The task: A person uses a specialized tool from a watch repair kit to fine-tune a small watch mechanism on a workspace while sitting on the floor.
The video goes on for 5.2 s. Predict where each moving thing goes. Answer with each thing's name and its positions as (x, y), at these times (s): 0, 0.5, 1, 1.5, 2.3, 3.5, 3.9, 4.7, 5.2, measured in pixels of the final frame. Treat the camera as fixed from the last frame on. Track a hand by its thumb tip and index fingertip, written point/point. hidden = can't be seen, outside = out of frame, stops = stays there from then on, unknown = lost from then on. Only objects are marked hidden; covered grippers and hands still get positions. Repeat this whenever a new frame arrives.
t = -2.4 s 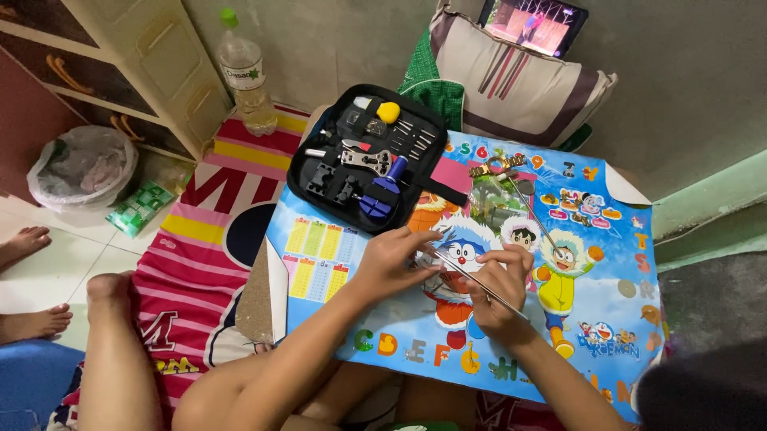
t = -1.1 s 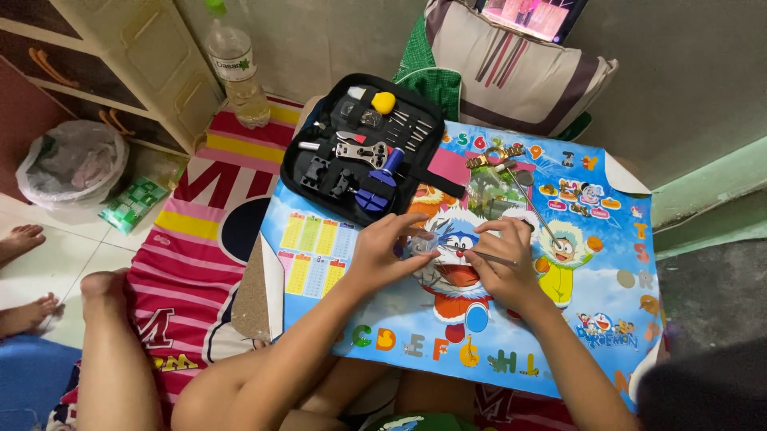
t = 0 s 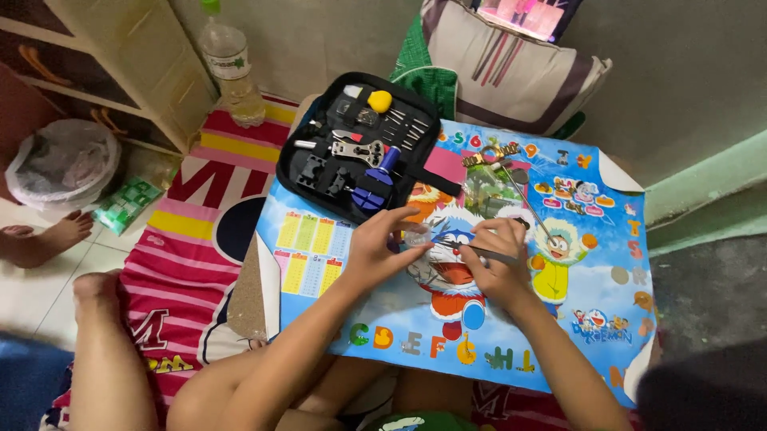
metal tweezers: (483, 251) (472, 259) (504, 271) (474, 253) (460, 261) (479, 257) (459, 256) (490, 267) (477, 276)
small clear round plastic container: (415, 239) (413, 237) (417, 247) (401, 224) (404, 230) (391, 224) (393, 226) (405, 237) (408, 242)
left hand: (429, 245)/(422, 210) (427, 240)/(417, 208) (432, 253)/(430, 220) (416, 228)/(403, 199) (420, 231)/(408, 202) (407, 219)/(398, 198) (411, 224)/(399, 198) (421, 240)/(414, 210) (423, 242)/(424, 214)
right hand: (459, 243)/(468, 261) (450, 247)/(463, 266) (476, 252)/(472, 271) (450, 242)/(459, 261) (440, 247)/(452, 264) (458, 244)/(469, 271) (441, 243)/(454, 265) (465, 251)/(473, 264) (462, 269)/(453, 265)

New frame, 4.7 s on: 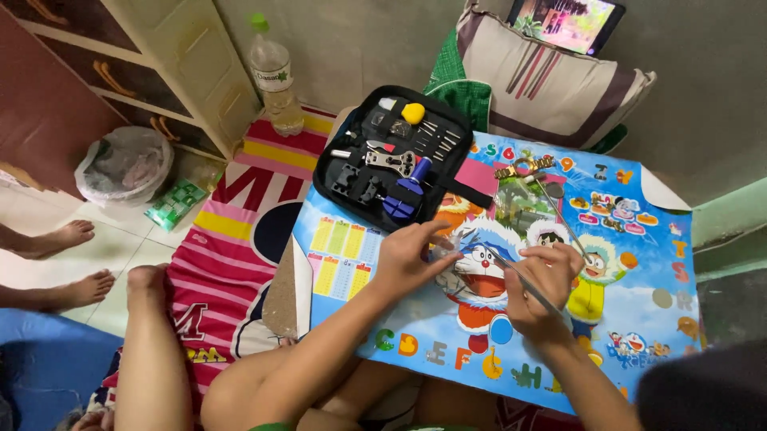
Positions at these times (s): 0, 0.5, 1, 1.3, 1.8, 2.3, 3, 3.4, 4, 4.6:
metal tweezers: (527, 284) (514, 292) (518, 271) (516, 272) (523, 267) (523, 267) (535, 264) (523, 281) (543, 265) (541, 263)
small clear round plastic container: (440, 249) (443, 254) (440, 247) (440, 246) (440, 251) (442, 250) (447, 252) (451, 262) (449, 254) (446, 253)
left hand: (456, 252)/(450, 223) (458, 255)/(460, 227) (455, 247)/(450, 221) (455, 249)/(450, 222) (456, 249)/(453, 226) (455, 251)/(455, 227) (460, 255)/(462, 232) (464, 267)/(466, 239) (461, 260)/(462, 232) (460, 256)/(460, 230)
right hand: (502, 266)/(509, 280) (498, 284)/(489, 280) (497, 266)/(491, 254) (498, 265)/(494, 259) (495, 262)/(498, 265) (496, 258)/(506, 272) (511, 254)/(516, 229) (506, 270)/(510, 238) (527, 248)/(523, 245) (527, 256)/(536, 287)

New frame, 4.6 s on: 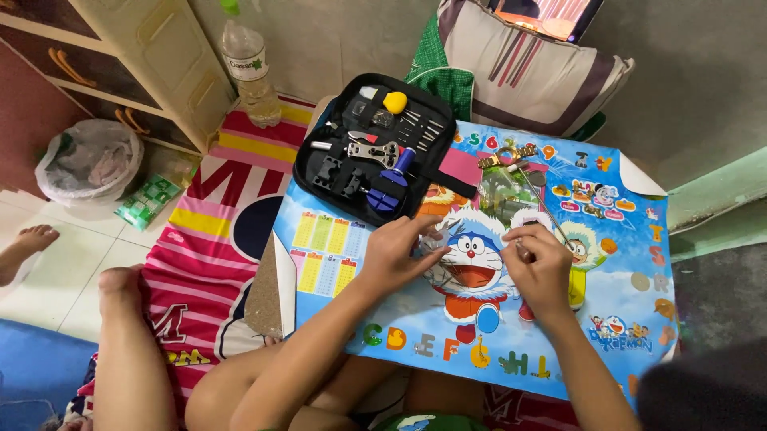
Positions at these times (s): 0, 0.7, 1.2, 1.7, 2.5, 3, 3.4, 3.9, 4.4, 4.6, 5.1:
metal tweezers: (523, 249) (520, 234) (510, 240) (498, 242) (513, 245) (489, 268) (506, 262) (515, 271) (492, 266) stops
right hand: (509, 243)/(518, 274) (504, 230)/(521, 214) (490, 235)/(478, 223) (479, 243)/(471, 233) (495, 243)/(487, 237) (482, 270)/(477, 267) (489, 255)/(477, 249) (493, 255)/(480, 246) (475, 264)/(470, 252) (474, 262)/(471, 255) (480, 264)/(472, 264)

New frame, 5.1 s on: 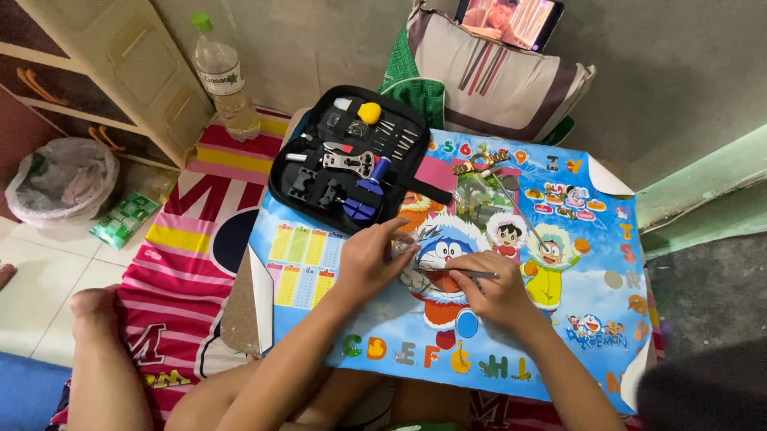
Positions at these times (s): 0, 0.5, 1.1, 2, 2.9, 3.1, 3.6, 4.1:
metal tweezers: (460, 272) (508, 295) (498, 274) (468, 278) (480, 292) (485, 296) (480, 299) (457, 273)
small clear round plastic container: (400, 247) (411, 260) (408, 254) (409, 252) (410, 251) (409, 253) (407, 256) (406, 262)
left hand: (412, 245)/(408, 218) (423, 267)/(425, 234) (418, 259)/(422, 230) (419, 254)/(420, 227) (419, 253)/(419, 222) (418, 257)/(422, 228) (417, 258)/(423, 235) (423, 262)/(423, 237)
right hand: (453, 269)/(445, 269) (479, 274)/(471, 261) (480, 262)/(472, 267) (457, 271)/(452, 249) (456, 272)/(453, 252) (466, 283)/(469, 259) (459, 287)/(461, 267) (448, 265)/(443, 258)

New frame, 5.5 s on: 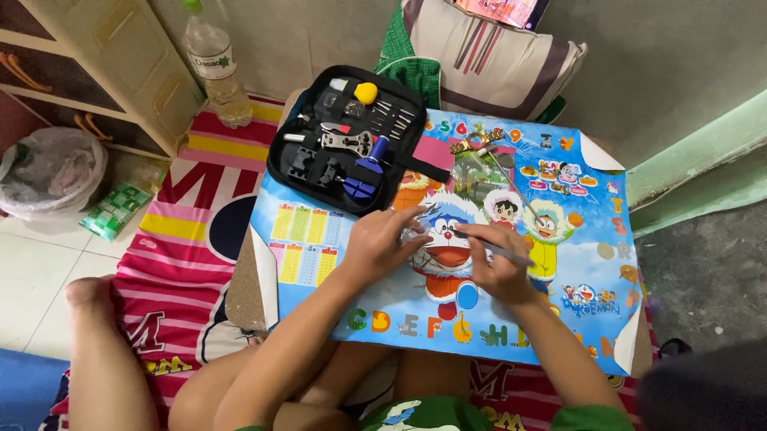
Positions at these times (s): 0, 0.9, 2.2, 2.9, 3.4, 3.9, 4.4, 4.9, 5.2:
metal tweezers: (494, 248) (460, 249) (458, 248) (474, 235) (499, 230) (478, 218) (464, 229) (471, 227) (486, 232)
small clear round plastic container: (411, 233) (408, 232) (405, 231) (407, 231) (418, 239) (402, 220) (400, 223) (408, 226) (418, 238)
left hand: (423, 234)/(426, 207) (422, 231)/(415, 199) (419, 230)/(411, 198) (419, 232)/(412, 199) (430, 246)/(432, 212) (415, 220)/(404, 187) (416, 220)/(409, 190) (421, 227)/(418, 196) (427, 240)/(429, 207)
right hand: (470, 237)/(466, 231) (449, 246)/(442, 240) (442, 247)/(436, 248) (458, 236)/(447, 239) (486, 229)/(469, 229) (460, 216)/(455, 215) (448, 233)/(442, 228) (454, 227)/(446, 225) (479, 229)/(466, 224)

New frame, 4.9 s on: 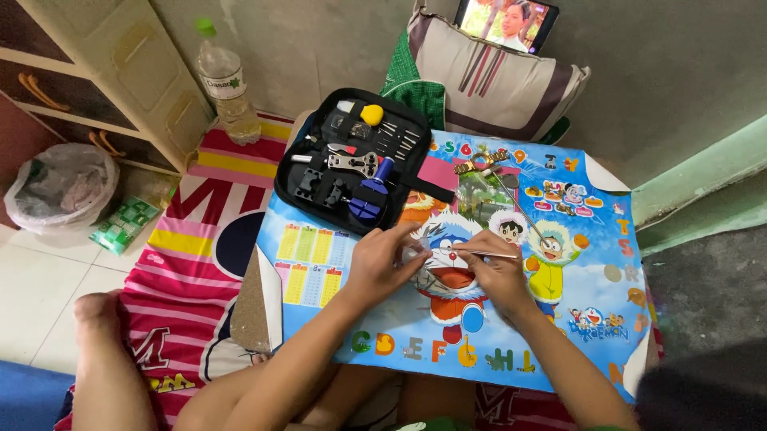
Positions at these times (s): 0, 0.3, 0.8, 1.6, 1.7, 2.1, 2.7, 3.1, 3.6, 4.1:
metal tweezers: (475, 251) (490, 257) (489, 252) (462, 260) (462, 259) (502, 262) (493, 261) (470, 263) (461, 268) (460, 270)
left hand: (424, 252)/(421, 222) (431, 265)/(433, 233) (423, 252)/(423, 225) (417, 247)/(411, 218) (419, 247)/(412, 218) (422, 249)/(415, 222) (428, 264)/(431, 237) (419, 247)/(413, 221) stops
right hand: (458, 252)/(450, 249) (484, 253)/(470, 248) (474, 247)/(467, 255) (447, 262)/(444, 263) (448, 262)/(445, 263) (482, 254)/(472, 255) (480, 254)/(470, 260) (454, 259)/(455, 264) (446, 267)/(447, 269) (445, 269)/(445, 272)

